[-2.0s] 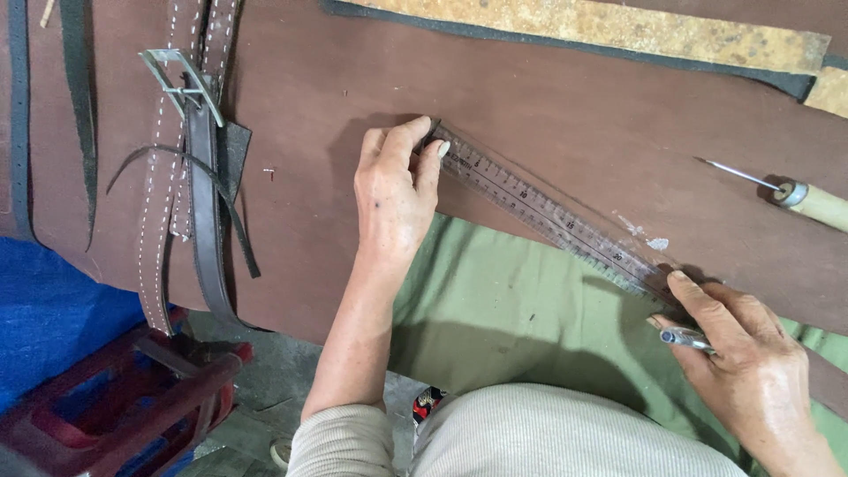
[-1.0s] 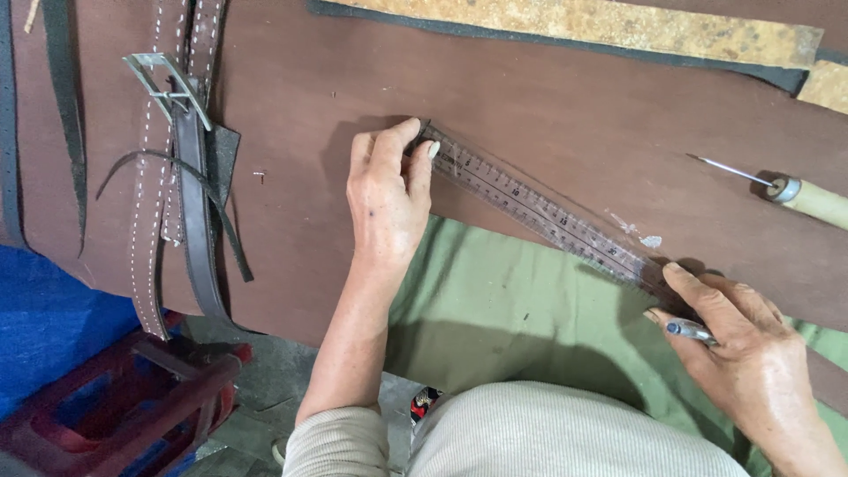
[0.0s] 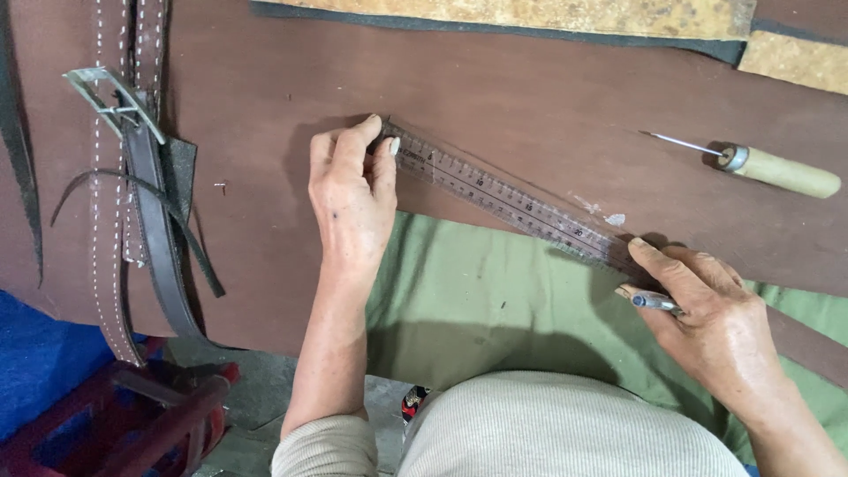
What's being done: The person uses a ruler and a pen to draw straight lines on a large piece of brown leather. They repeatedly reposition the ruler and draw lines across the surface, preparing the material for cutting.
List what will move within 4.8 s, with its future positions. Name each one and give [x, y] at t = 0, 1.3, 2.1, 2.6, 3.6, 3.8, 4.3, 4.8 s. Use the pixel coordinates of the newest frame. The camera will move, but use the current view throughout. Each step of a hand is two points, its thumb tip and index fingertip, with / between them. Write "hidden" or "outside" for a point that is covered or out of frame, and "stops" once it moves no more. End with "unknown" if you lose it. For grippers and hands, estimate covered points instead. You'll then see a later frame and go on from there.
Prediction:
silver ballpoint pen: [657, 303] [646, 304] [642, 297] [632, 300] [606, 311] stops
left hand: [388, 145]/[377, 121] [459, 193]/[392, 121] [457, 193]/[390, 121] [457, 192]/[391, 125] [463, 197]/[421, 139] [458, 193]/[430, 149] [486, 208]/[451, 165] [499, 215]/[446, 169]
right hand: [633, 296]/[638, 248] [630, 288]/[654, 249] [628, 289]/[649, 247] [627, 286]/[643, 244] [642, 289]/[621, 261] [646, 289]/[625, 264] [640, 288]/[618, 257] [631, 282]/[618, 254]

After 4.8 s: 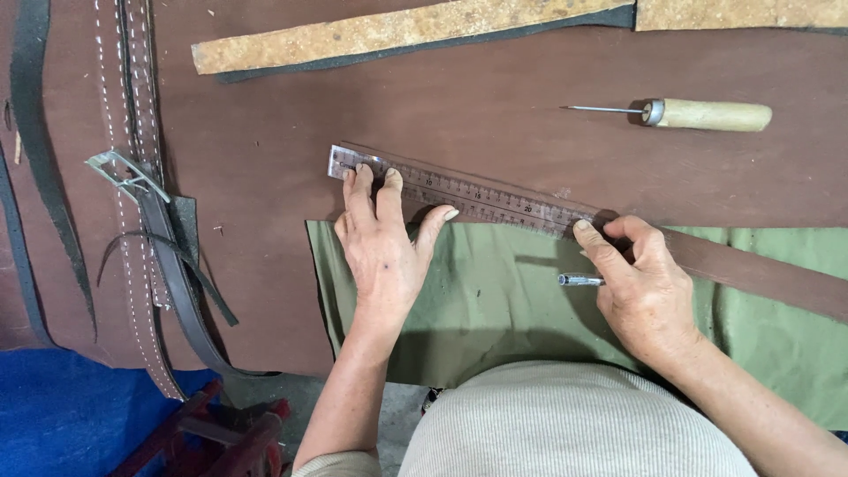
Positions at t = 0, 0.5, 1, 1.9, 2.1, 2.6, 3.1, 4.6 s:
clear plastic ruler: [482, 201] [484, 204] [485, 201] [484, 199] [479, 200] [471, 198] [472, 199] [455, 203]
silver ballpoint pen: [583, 281] [588, 278] [596, 275] [575, 260] [517, 247] [518, 242] [518, 242] [418, 140]
left hand: [452, 211]/[394, 178] [449, 209]/[394, 178] [449, 207]/[393, 178] [448, 208]/[392, 178] [446, 208]/[390, 179] [445, 207]/[391, 176] [442, 207]/[406, 175] [445, 213]/[413, 184]
right hand: [599, 253]/[577, 228] [628, 277]/[588, 227] [597, 257]/[598, 218] [580, 268]/[583, 202] [515, 249]/[522, 186] [509, 228]/[514, 186] [509, 227]/[514, 188] [384, 135]/[382, 143]

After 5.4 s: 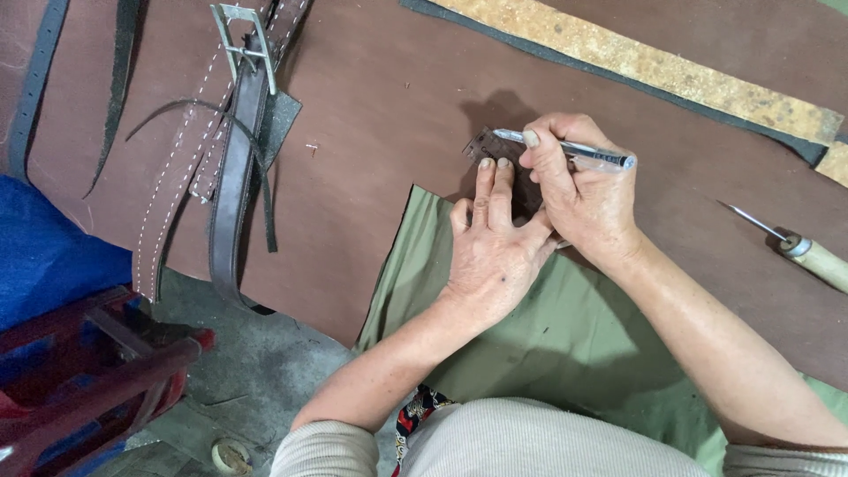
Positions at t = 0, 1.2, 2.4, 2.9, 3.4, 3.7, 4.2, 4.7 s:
clear plastic ruler: [556, 225] [582, 233] [598, 236] [599, 241] [605, 246] [613, 248] stops
silver ballpoint pen: [564, 147] [618, 182] [713, 264] [760, 302] [834, 331] [765, 365] [753, 368] [751, 366]
left hand: [551, 243]/[552, 205] [564, 241]/[557, 200] [567, 242]/[562, 204] [570, 240]/[561, 204] [567, 237]/[564, 198] [559, 236]/[578, 195] [570, 238]/[576, 203] [572, 243]/[580, 217]
right hand: [529, 130]/[526, 134] [581, 156]/[581, 167] [675, 242]/[675, 246] [722, 276]/[720, 284] [806, 314]/[767, 288] [698, 360]/[737, 350] [698, 350]/[726, 353] [696, 349]/[724, 352]

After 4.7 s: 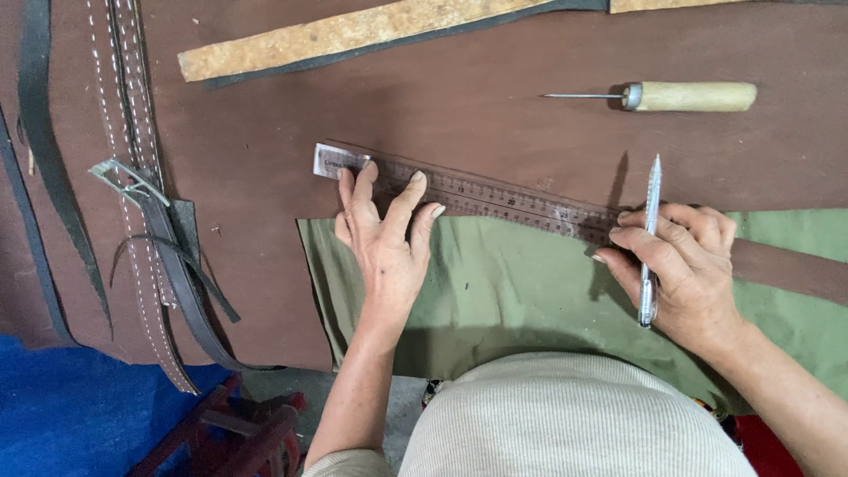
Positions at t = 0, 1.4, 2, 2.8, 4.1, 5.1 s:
clear plastic ruler: [468, 195] [453, 194] [461, 194] [468, 195] [467, 212] [468, 224]
silver ballpoint pen: [651, 240] [548, 204] [607, 212] [711, 234] [633, 250] [620, 250]
long brown leather strip: [669, 242] [669, 242] [669, 242] [669, 242] [643, 254] [637, 255]
left hand: [435, 206]/[422, 182] [433, 203]/[422, 184] [438, 205]/[422, 184] [436, 207]/[422, 185] [325, 151]/[316, 166] [334, 165]/[329, 174]
right hand: [599, 246]/[617, 238] [509, 186]/[509, 202] [566, 189]/[558, 203] [656, 230]/[656, 224] [600, 257]/[606, 248] [588, 261]/[595, 251]

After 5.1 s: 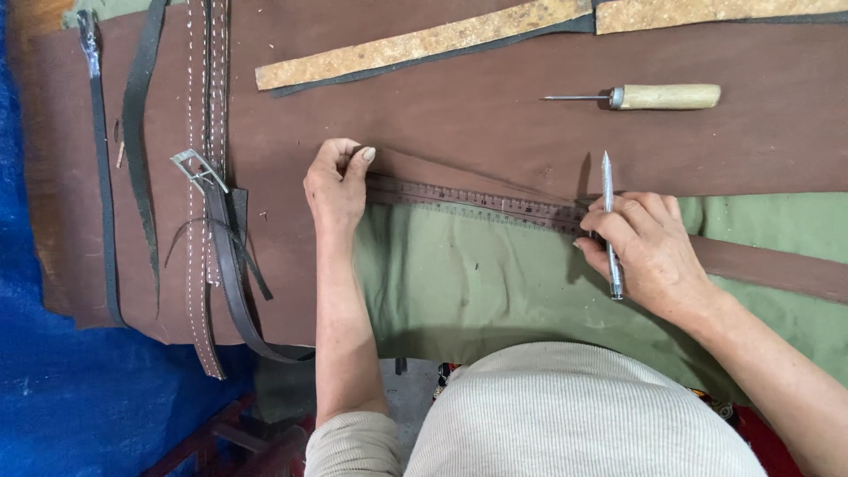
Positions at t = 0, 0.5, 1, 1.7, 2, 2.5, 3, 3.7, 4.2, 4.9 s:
clear plastic ruler: [477, 204] [518, 223] [557, 236] [548, 224] [546, 222] stops
silver ballpoint pen: [611, 225] [654, 257] [710, 286] [703, 281] [698, 282] stops
long brown leather strip: [629, 236] [556, 216] [547, 213] stops
left hand: [366, 152]/[363, 158] [295, 121]/[285, 119] [419, 212]/[407, 188] [426, 200]/[416, 186] [425, 198]/[416, 177] stops
right hand: [584, 238]/[588, 226] [619, 272]/[630, 254] [662, 294]/[681, 277] [656, 288]/[673, 273] [655, 287]/[668, 280] [655, 285]/[667, 285] [654, 286]/[666, 284] [649, 283]/[665, 282] stops

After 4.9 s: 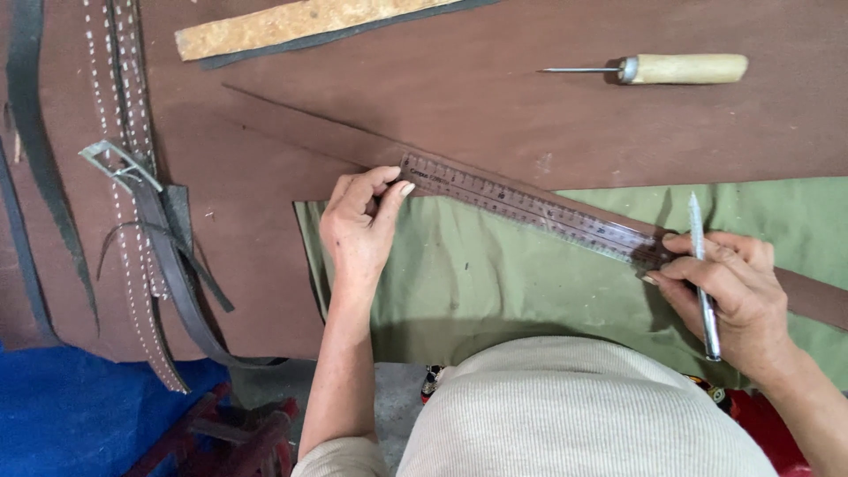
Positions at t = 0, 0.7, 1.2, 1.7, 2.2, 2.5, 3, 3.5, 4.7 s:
clear plastic ruler: [541, 212] [540, 207] [539, 209] [540, 209] [539, 211] [541, 212] [540, 208] [541, 215] [507, 215]
silver ballpoint pen: [702, 276] [705, 273] [705, 273] [704, 273] [701, 274] [703, 274] [704, 271] [556, 209] [458, 172]
left hand: [405, 186]/[395, 172] [409, 184]/[398, 168] [408, 183]/[396, 167] [407, 185]/[396, 167] [404, 188]/[396, 173] [402, 189]/[403, 179] [439, 231]/[455, 191] [438, 239]/[454, 190] [445, 235]/[450, 193]
right hand: [654, 273]/[666, 274] [656, 272]/[671, 271] [660, 271]/[670, 269] [660, 265]/[668, 271] [663, 265]/[666, 273] [663, 266]/[665, 271] [658, 272]/[668, 268] [533, 193]/[520, 184] [428, 164]/[423, 159]

